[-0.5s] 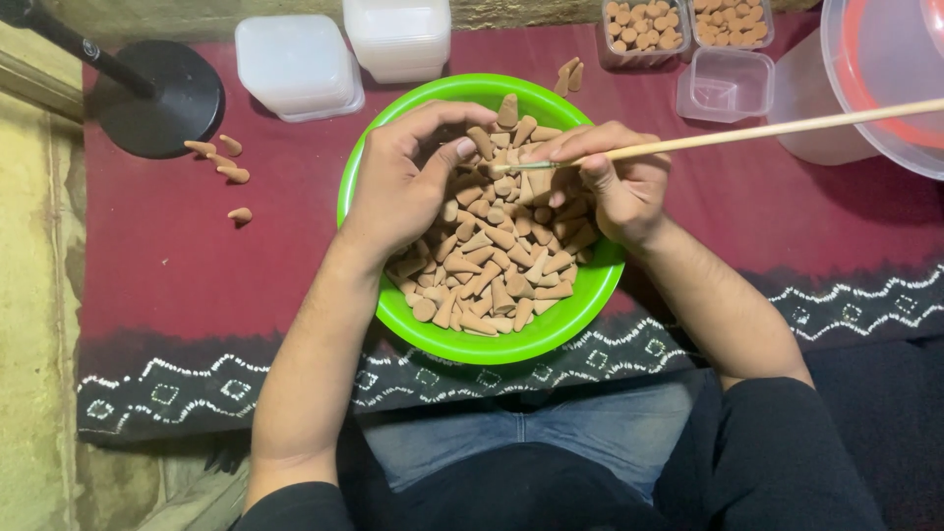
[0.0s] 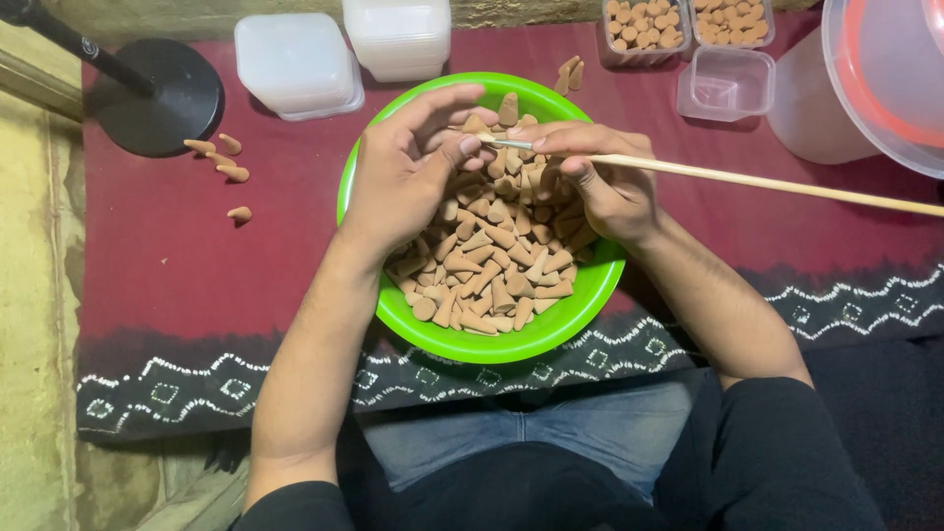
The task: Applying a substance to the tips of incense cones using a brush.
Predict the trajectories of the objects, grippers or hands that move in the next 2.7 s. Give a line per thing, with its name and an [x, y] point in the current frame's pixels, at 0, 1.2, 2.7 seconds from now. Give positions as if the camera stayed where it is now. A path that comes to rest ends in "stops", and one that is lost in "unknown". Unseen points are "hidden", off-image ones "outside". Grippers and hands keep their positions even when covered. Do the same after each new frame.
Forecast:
long wooden paintbrush: [714, 174] [715, 153] [712, 201]

